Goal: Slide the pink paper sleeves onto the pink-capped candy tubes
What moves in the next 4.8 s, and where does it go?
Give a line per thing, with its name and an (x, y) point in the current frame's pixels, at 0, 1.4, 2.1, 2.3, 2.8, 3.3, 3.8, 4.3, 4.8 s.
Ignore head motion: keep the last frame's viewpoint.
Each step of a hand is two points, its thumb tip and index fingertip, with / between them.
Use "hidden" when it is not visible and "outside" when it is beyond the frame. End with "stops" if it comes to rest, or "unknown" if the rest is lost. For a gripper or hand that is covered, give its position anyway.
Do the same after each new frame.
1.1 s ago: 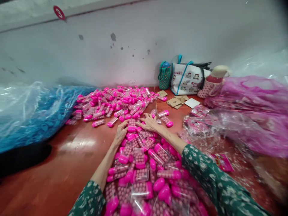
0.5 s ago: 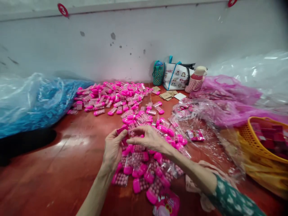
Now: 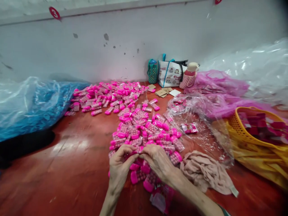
pink printed sleeve: (138, 151) (142, 163) (142, 159) (141, 157) (145, 152) (146, 150) (147, 143) (153, 140) (153, 146)
pink-capped candy tube: (175, 158) (175, 158) (175, 153) (181, 153) (161, 163) (159, 162) (161, 154) stops
left hand: (137, 155)/(134, 155) (139, 161)/(140, 156) (140, 160)/(141, 152) (138, 157)/(139, 151) (145, 155)/(144, 143) (149, 152)/(146, 140) (156, 149)/(153, 146) (158, 147)/(161, 147) (158, 153)/(162, 152)
right hand: (146, 160)/(141, 153) (154, 168)/(152, 168) (171, 153)/(176, 156) (184, 156)/(184, 156) (166, 170)/(163, 168) (165, 171)/(163, 163) (164, 168)/(163, 156) (164, 165)/(159, 158) (166, 166)/(158, 161)

